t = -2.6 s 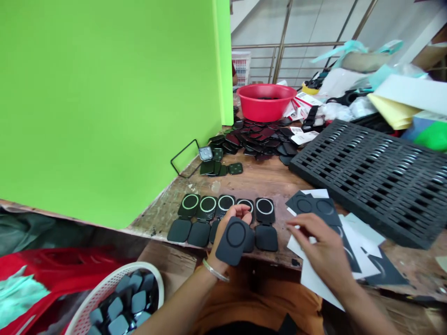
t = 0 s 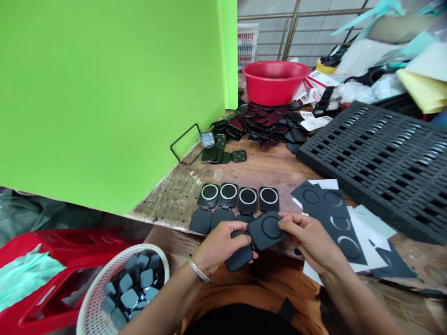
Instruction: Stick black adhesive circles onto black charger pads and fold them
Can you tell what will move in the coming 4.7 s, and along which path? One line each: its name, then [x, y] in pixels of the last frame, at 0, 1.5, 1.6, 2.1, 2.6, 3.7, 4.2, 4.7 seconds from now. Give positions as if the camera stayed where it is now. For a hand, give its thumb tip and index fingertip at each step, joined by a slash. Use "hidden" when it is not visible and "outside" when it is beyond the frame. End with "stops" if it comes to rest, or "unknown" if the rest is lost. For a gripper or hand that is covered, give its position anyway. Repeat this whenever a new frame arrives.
black folding charger pad: [249, 244] [245, 244] [245, 244] [245, 244] [246, 243] [239, 248] [132, 299] hidden
black adhesive cover with embossed circle: [267, 231] [261, 232] [260, 231] [260, 232] [260, 230] [252, 232] [144, 281] hidden
left hand: [256, 240]/[261, 236] [250, 236]/[256, 235] [249, 237]/[255, 235] [250, 236]/[256, 234] [250, 237]/[257, 235] [248, 244]/[250, 243] [139, 286]/[142, 292] [139, 263]/[137, 272]
right hand: [278, 221]/[279, 227] [271, 223]/[278, 231] [271, 224]/[277, 231] [273, 222]/[277, 231] [272, 221]/[276, 231] [256, 216]/[258, 219] unknown

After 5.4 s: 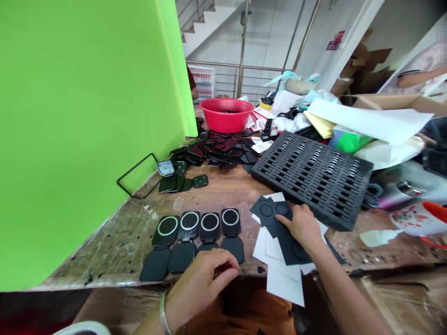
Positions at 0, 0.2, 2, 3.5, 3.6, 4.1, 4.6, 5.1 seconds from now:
black folding charger pad: [161, 248] [161, 248] [161, 248] [161, 248] [161, 248] [154, 252] [171, 273] [214, 283]
black adhesive cover with embossed circle: hidden hidden [261, 226] [221, 235] [220, 232] [203, 241] [218, 247] [231, 264]
black sticker sheet with white backing: [283, 213] [279, 213] [255, 247] [287, 243] stops
left hand: [236, 269]/[238, 277] [231, 259]/[234, 252] [259, 233]/[256, 225] [211, 252]/[205, 227] [193, 256]/[178, 223] [157, 258]/[145, 227] [170, 265]/[182, 255] [215, 282]/[228, 260]
right hand: [281, 214]/[291, 211] [292, 207]/[295, 207] [269, 228]/[266, 231] [229, 243]/[233, 252] [224, 242]/[230, 250] [209, 242]/[218, 250] [224, 239]/[231, 252] [238, 257]/[247, 266]

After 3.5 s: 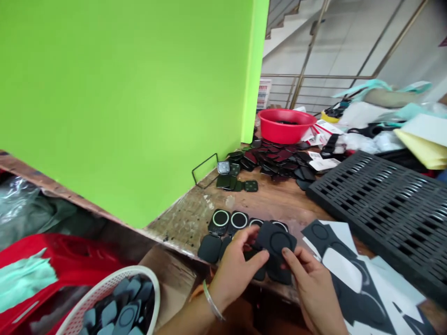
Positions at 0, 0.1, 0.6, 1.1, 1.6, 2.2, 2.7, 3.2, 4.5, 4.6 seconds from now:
black folding charger pad: [215, 234] [215, 234] [208, 232] [227, 254] [265, 283] [266, 288] [265, 289] [262, 287] [252, 271] [251, 269]
black adhesive cover with embossed circle: [276, 241] [274, 237] [257, 240] [274, 251] [285, 273] [285, 278] [282, 279] [280, 275] [266, 257] [265, 255]
left hand: [267, 253]/[260, 227] [247, 249]/[236, 215] [211, 238]/[206, 209] [232, 248]/[238, 244] [268, 283]/[280, 268] [272, 287]/[283, 273] [271, 289]/[283, 276] [271, 275]/[278, 270] [255, 262]/[263, 250] [254, 261]/[263, 249]
right hand: [285, 251]/[286, 263] [280, 249]/[283, 259] [263, 242]/[269, 254] [282, 246]/[286, 261] [296, 270]/[304, 284] [292, 272]/[305, 286] [291, 273]/[303, 288] [288, 272]/[296, 288] [283, 261]/[277, 255] [284, 259]/[277, 250]

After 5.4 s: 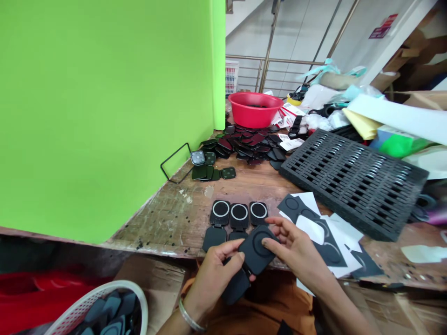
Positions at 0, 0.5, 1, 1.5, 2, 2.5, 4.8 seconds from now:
black folding charger pad: [247, 268] [180, 216] [175, 220] stops
black adhesive cover with embossed circle: [259, 248] [185, 201] [183, 207] stops
black adhesive cover with embossed circle: hidden [304, 244] [306, 240] [267, 240] [259, 254] [255, 265] outside
black sticker sheet with white backing: [318, 239] [308, 237] [310, 235] [276, 236] [271, 249] [265, 245] hidden
left hand: [250, 254]/[253, 242] [183, 209]/[175, 206] [232, 217]/[228, 213] [270, 236]/[262, 227] [263, 250]/[258, 243] [256, 242]/[251, 252] [231, 230]/[226, 221]
right hand: [263, 237]/[265, 226] [309, 231]/[311, 223] [321, 233]/[330, 235] [292, 230]/[299, 215] [267, 241]/[263, 241] [266, 262]/[251, 254] outside

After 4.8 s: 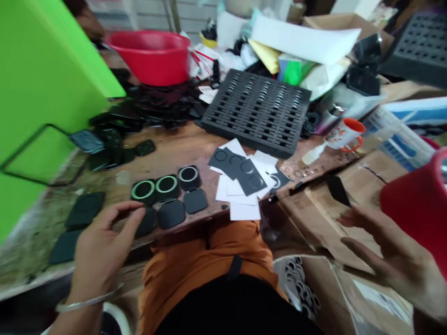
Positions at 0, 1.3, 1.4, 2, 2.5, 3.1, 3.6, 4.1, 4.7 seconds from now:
black folding charger pad: [144, 205] [135, 215] [133, 215] [163, 227] [175, 224] [175, 227] [172, 227] [171, 224] [162, 223]
black adhesive cover with embossed circle: [339, 191] [164, 193] [165, 194] [176, 205] [187, 204] [187, 207] [184, 207] [182, 205] [171, 203]
left hand: [144, 213]/[140, 206] [137, 225]/[109, 199] [127, 224]/[109, 203] [157, 220]/[163, 215] [170, 217]/[177, 209] [169, 220]/[177, 212] [166, 215]/[173, 216] [163, 215]/[173, 209] [152, 214]/[163, 206]
right hand: [348, 240]/[355, 209] [159, 191]/[167, 195] [160, 192]/[168, 197] [172, 199]/[174, 200] [184, 200]/[188, 201] [184, 202]/[188, 202] [180, 203]/[188, 206] [181, 202]/[186, 204] [177, 199]/[172, 182]

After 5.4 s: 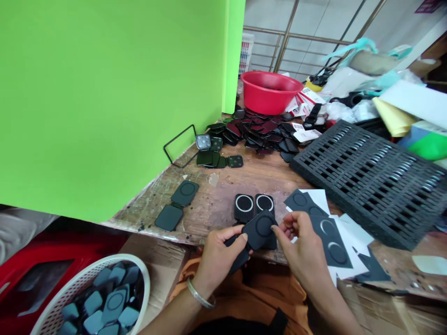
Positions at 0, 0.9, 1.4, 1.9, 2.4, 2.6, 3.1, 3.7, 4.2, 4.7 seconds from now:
black folding charger pad: [247, 244] [165, 198] stops
black adhesive cover with embossed circle: [261, 230] [173, 186] stops
black sticker sheet with white backing: [332, 241] [332, 241] [326, 237] [313, 232] [276, 253] [271, 253] [251, 244] [261, 273] [262, 283] [269, 277]
left hand: [248, 235]/[251, 230] [162, 194]/[156, 192] [245, 216]/[243, 207] [305, 252]/[291, 230] [277, 245]/[279, 243] [270, 250]/[276, 250] [248, 231]/[246, 233] [268, 265]/[264, 253] [268, 254]/[266, 250] [276, 260]/[274, 261]
right hand: [276, 225]/[285, 222] [285, 231]/[281, 234] [324, 238]/[341, 241] [326, 229]/[319, 229] [280, 241]/[274, 237] [273, 236]/[269, 242] [262, 242]/[257, 237] [268, 252]/[267, 243] [269, 246]/[270, 253] [275, 256]/[279, 263]

